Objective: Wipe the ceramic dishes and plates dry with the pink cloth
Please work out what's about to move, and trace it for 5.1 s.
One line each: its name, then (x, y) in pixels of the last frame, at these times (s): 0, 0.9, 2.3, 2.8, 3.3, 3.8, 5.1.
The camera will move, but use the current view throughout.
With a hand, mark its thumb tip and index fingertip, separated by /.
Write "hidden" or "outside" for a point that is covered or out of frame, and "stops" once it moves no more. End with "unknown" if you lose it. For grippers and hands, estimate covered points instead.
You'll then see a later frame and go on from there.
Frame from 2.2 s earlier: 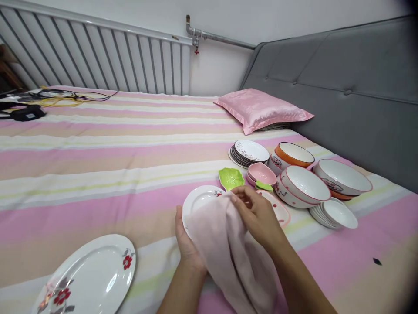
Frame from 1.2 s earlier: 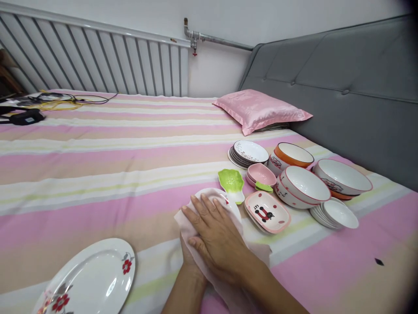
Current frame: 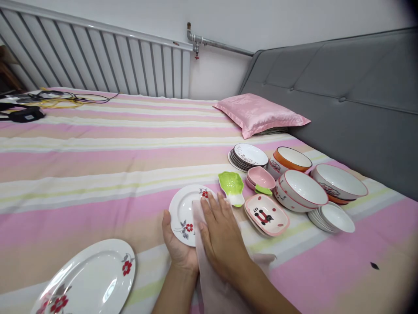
small round white plate with red flowers: (195, 215) (223, 225) (200, 215) (204, 216) (198, 214) (226, 232) (225, 238)
pale pink cloth: (216, 266) (220, 272) (234, 259) (233, 264) (251, 235) (261, 241) (236, 259)
left hand: (171, 212)/(192, 197) (204, 214)/(214, 195) (174, 209)/(193, 197) (177, 209)/(196, 197) (166, 209)/(184, 195) (202, 209)/(226, 204) (209, 212)/(223, 214)
right hand: (203, 223)/(201, 199) (205, 223)/(197, 199) (246, 192)/(239, 192) (233, 209)/(232, 207) (262, 189)/(261, 196) (252, 191)/(250, 201) (215, 214)/(214, 195)

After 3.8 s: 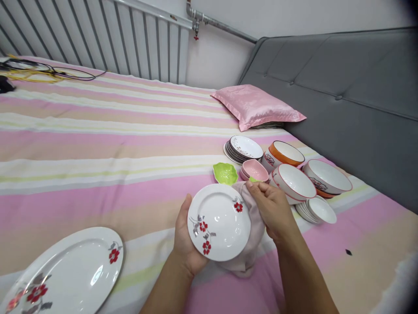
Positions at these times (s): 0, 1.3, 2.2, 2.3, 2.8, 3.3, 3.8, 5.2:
small round white plate with red flowers: (219, 222) (217, 228) (215, 222) (214, 220) (210, 218) (216, 217) (208, 208) (218, 228)
pale pink cloth: (253, 231) (227, 248) (226, 245) (224, 245) (222, 244) (226, 239) (222, 237) (233, 248)
left hand: (195, 199)/(220, 195) (202, 202)/(217, 204) (200, 206)/(217, 199) (198, 205)/(215, 199) (193, 202)/(206, 198) (207, 201)/(209, 204) (194, 194)/(198, 194) (219, 208)/(219, 218)
right hand: (248, 182)/(244, 192) (208, 204)/(208, 185) (225, 191)/(232, 200) (225, 190)/(231, 200) (227, 190)/(230, 201) (227, 191)/(233, 197) (227, 189)/(233, 198) (229, 205)/(228, 209)

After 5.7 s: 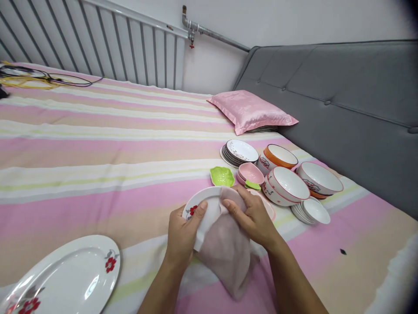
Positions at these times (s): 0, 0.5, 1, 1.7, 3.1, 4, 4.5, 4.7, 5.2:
small round white plate with red flowers: (214, 222) (210, 215) (210, 218) (207, 216) (213, 229) (212, 227) (203, 213) (200, 211) (198, 210)
pale pink cloth: (227, 247) (223, 242) (223, 244) (221, 243) (236, 244) (235, 244) (227, 243) (222, 241) (214, 240)
left hand: (207, 203)/(208, 208) (198, 198)/(200, 202) (202, 200)/(203, 204) (199, 200)/(200, 199) (213, 208)/(216, 203) (207, 206)/(209, 199) (195, 197)/(191, 192) (189, 197)/(184, 190) (180, 198)/(179, 192)
right hand: (226, 202)/(225, 201) (224, 197)/(226, 187) (226, 199)/(223, 190) (222, 196)/(220, 194) (225, 203)/(223, 205) (223, 202)/(221, 204) (222, 195)/(218, 193) stops

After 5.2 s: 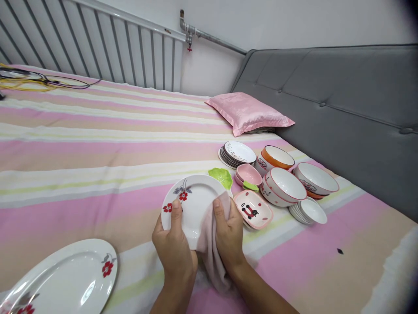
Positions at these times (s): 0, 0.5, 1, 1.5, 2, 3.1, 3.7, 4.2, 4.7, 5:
small round white plate with red flowers: (195, 213) (211, 239) (208, 240) (208, 238) (208, 236) (198, 216) (196, 213) (209, 228) (209, 238) (209, 231)
pale pink cloth: (212, 242) (238, 249) (233, 250) (232, 249) (234, 248) (220, 246) (209, 241) (236, 249) stops
left hand: (178, 201)/(176, 195) (212, 216)/(214, 208) (209, 212)/(212, 206) (209, 209)/(210, 206) (211, 209)/(212, 207) (190, 197)/(189, 198) (180, 202)/(175, 197) (205, 204)/(208, 198) (212, 215)/(213, 207) (204, 208)/(205, 200)
right hand: (218, 200)/(214, 195) (224, 209)/(221, 212) (218, 211)/(215, 188) (217, 209)/(213, 201) (219, 208)/(216, 205) (221, 196)/(217, 197) (220, 206)/(219, 196) (227, 199)/(223, 200) (223, 210)/(222, 214) (225, 206)/(221, 207)

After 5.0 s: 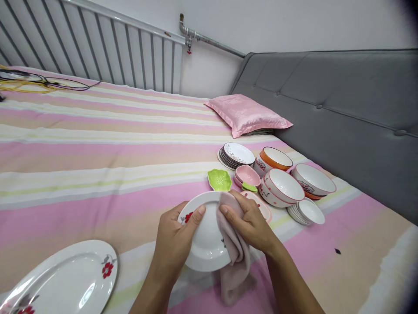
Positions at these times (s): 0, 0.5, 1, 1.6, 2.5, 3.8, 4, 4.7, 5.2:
small round white plate with red flowers: (208, 231) (197, 216) (181, 208) (189, 201) (171, 210) (161, 209) (157, 209) (156, 208) (188, 215)
pale pink cloth: (236, 249) (225, 247) (213, 256) (218, 251) (231, 240) (216, 242) (215, 240) (257, 232) (246, 282)
left hand: (203, 208)/(204, 200) (189, 198)/(185, 196) (166, 196)/(164, 195) (150, 201)/(173, 186) (140, 205)/(164, 191) (125, 207)/(149, 190) (119, 208)/(145, 189) (115, 208)/(142, 187) (156, 203)/(177, 190)
right hand: (223, 207)/(220, 207) (219, 201)/(213, 200) (203, 209)/(196, 210) (207, 205)/(198, 198) (239, 194)/(233, 191) (212, 219)/(208, 224) (211, 227)/(208, 241) (318, 192)/(307, 183) (247, 242)/(244, 251)

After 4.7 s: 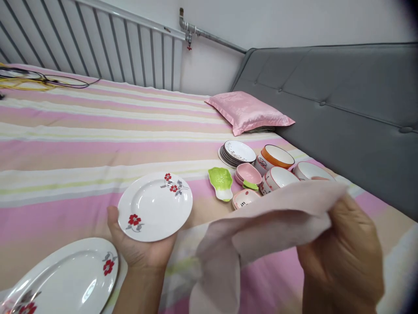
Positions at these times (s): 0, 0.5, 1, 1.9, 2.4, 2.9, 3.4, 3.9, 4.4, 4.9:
small round white plate with red flowers: (155, 207) (188, 213) (201, 218) (191, 215) (186, 211) (208, 220) (202, 219) (180, 212) (201, 216) hidden
pale pink cloth: (258, 231) (247, 282) (215, 249) (220, 288) (233, 247) (227, 279) (221, 280) (239, 255) (241, 257) (208, 251)
left hand: (114, 206)/(141, 186) (156, 202)/(177, 188) (179, 204)/(197, 196) (165, 203)/(187, 191) (159, 203)/(177, 203) (173, 217)/(182, 197) (174, 206)/(198, 192) (151, 206)/(175, 194) (173, 211)/(175, 208) unknown
right hand: (322, 191)/(311, 181) (249, 242)/(245, 250) (213, 218)/(205, 198) (184, 243)/(194, 197) (177, 304)/(173, 230) (173, 264)/(183, 201) (193, 223)/(208, 184) (167, 272)/(181, 212) (158, 291)/(171, 215) (189, 245)/(183, 209)

